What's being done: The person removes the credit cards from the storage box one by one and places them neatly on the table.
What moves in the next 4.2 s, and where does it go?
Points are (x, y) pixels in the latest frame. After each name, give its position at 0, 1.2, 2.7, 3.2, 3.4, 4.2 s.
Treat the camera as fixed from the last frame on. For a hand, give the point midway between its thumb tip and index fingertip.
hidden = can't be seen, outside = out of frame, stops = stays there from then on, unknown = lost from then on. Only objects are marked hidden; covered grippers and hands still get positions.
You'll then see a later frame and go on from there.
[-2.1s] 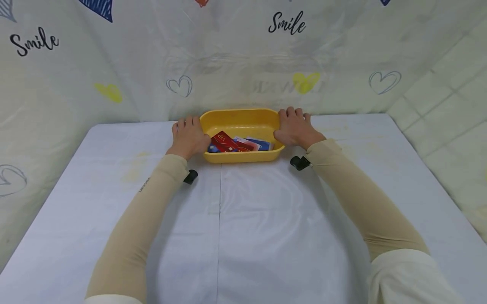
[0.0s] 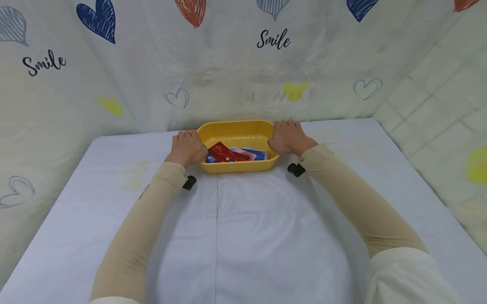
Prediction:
yellow plastic storage box: (238, 146) (241, 151) (249, 165) (253, 171) (255, 175) (262, 185)
left hand: (203, 144) (205, 150) (210, 163) (214, 169) (215, 172) (220, 183)
right hand: (282, 137) (285, 143) (297, 157) (303, 163) (305, 166) (312, 178)

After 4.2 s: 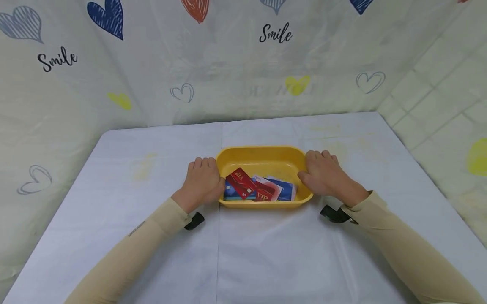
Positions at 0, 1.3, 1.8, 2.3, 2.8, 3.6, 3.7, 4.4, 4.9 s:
yellow plastic storage box: (264, 177) (271, 187) stops
red VIP card: (242, 183) (242, 183) (242, 183) (242, 183) (242, 183) (242, 183) (242, 183) (242, 183) (270, 188)
left hand: (223, 175) (227, 186) (225, 184) (227, 175) (242, 172) (264, 180) (265, 181) (266, 188) (264, 191)
right hand: (313, 170) (320, 180) stops

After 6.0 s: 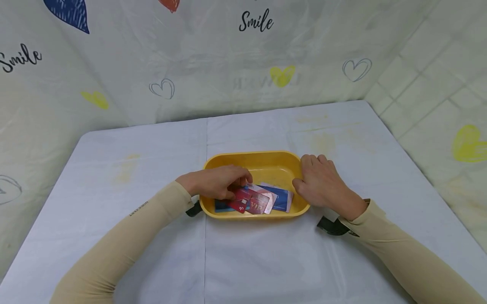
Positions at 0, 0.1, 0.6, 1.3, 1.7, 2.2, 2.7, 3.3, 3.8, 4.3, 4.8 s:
red VIP card: (238, 198) (238, 199) (237, 200) (238, 201) (241, 201) (245, 196) (245, 191) (242, 189) (241, 188) (239, 187) (234, 185)
left hand: (251, 192) (251, 192) (250, 192) (250, 193) (251, 193) (251, 188) (249, 184) (245, 181) (245, 178) (243, 175) (237, 173)

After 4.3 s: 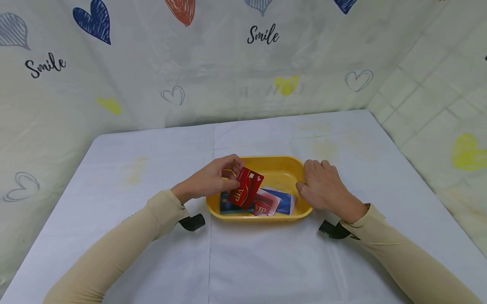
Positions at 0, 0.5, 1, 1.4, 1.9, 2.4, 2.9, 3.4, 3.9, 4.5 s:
red VIP card: (245, 187) (241, 185) (231, 182) (224, 179) (215, 176) (205, 173) (198, 172) (192, 170) (187, 169) (187, 172)
left hand: (248, 177) (243, 175) (234, 172) (225, 168) (214, 166) (203, 164) (198, 161) (190, 161) (185, 161) (186, 164)

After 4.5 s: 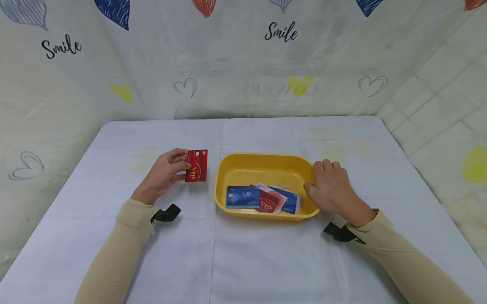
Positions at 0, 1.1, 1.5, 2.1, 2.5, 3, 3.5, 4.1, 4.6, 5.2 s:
red VIP card: (196, 165) (200, 171) (202, 172) stops
left hand: (196, 157) (199, 164) (202, 164) (202, 164) (201, 163) (201, 164) (200, 165) (198, 160) (198, 160) (205, 165)

